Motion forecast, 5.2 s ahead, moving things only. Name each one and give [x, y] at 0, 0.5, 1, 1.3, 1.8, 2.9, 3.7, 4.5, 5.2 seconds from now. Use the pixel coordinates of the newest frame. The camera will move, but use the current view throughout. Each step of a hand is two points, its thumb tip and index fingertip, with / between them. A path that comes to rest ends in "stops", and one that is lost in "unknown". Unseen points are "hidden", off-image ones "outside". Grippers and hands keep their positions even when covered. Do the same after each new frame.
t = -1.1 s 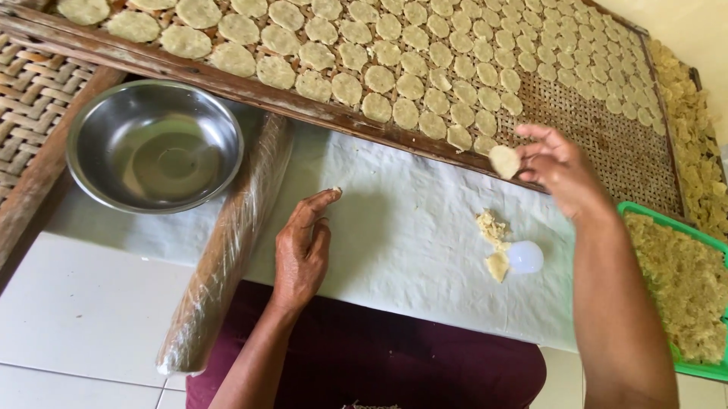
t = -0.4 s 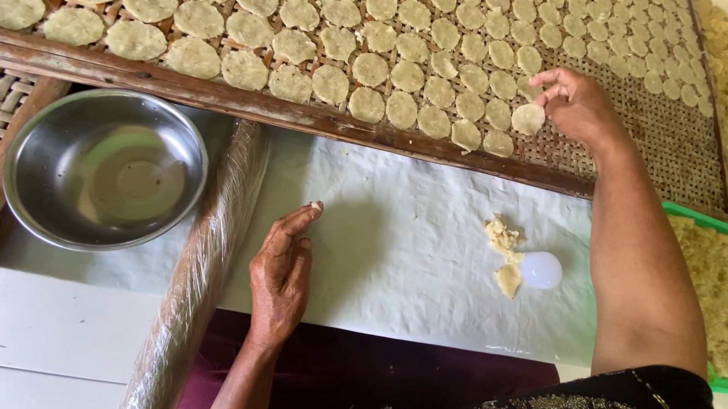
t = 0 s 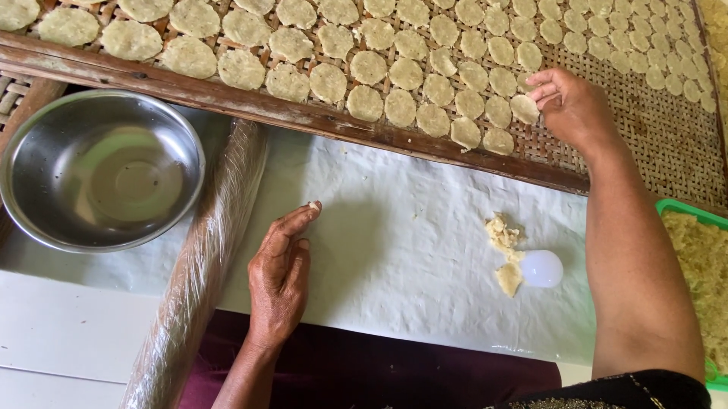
clump of dough scraps: [506, 250] [506, 250] [506, 250] [506, 250] [506, 250] [435, 255] [425, 254] stops
small translucent plastic cup: [541, 268] [541, 268] [541, 268] [541, 268] [540, 274] [577, 270] stops
left hand: [299, 247]/[316, 213] [300, 248]/[315, 212] [299, 247]/[314, 212] [299, 242]/[315, 209] [301, 246]/[315, 221] [298, 238]/[312, 215] [300, 240]/[315, 215] [302, 230]/[316, 206] [297, 231]/[312, 205]
right hand: [551, 110]/[530, 87] [546, 120]/[525, 88] [565, 128]/[552, 82] [569, 181]/[562, 139] [539, 282]/[542, 257] [422, 287]/[441, 237] [432, 272]/[433, 243] [648, 319]/[663, 296] [586, 295]/[627, 251]

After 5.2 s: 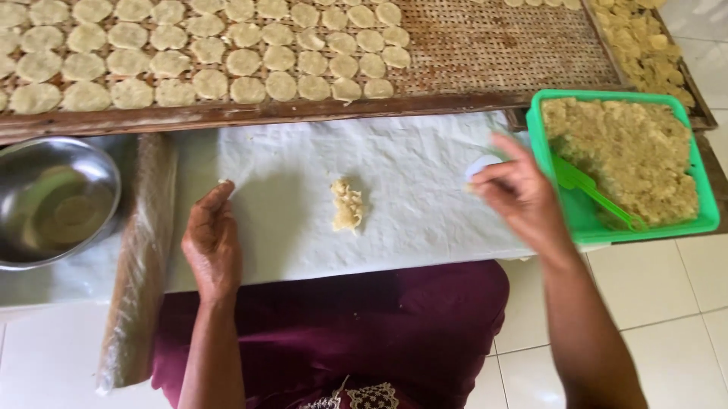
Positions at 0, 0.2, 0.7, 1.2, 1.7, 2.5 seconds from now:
right hand: [480, 186]/[495, 137] [371, 204]/[369, 157] [355, 208]/[333, 174] [358, 198]/[334, 177] [353, 190]/[331, 162] [572, 202]/[580, 177]

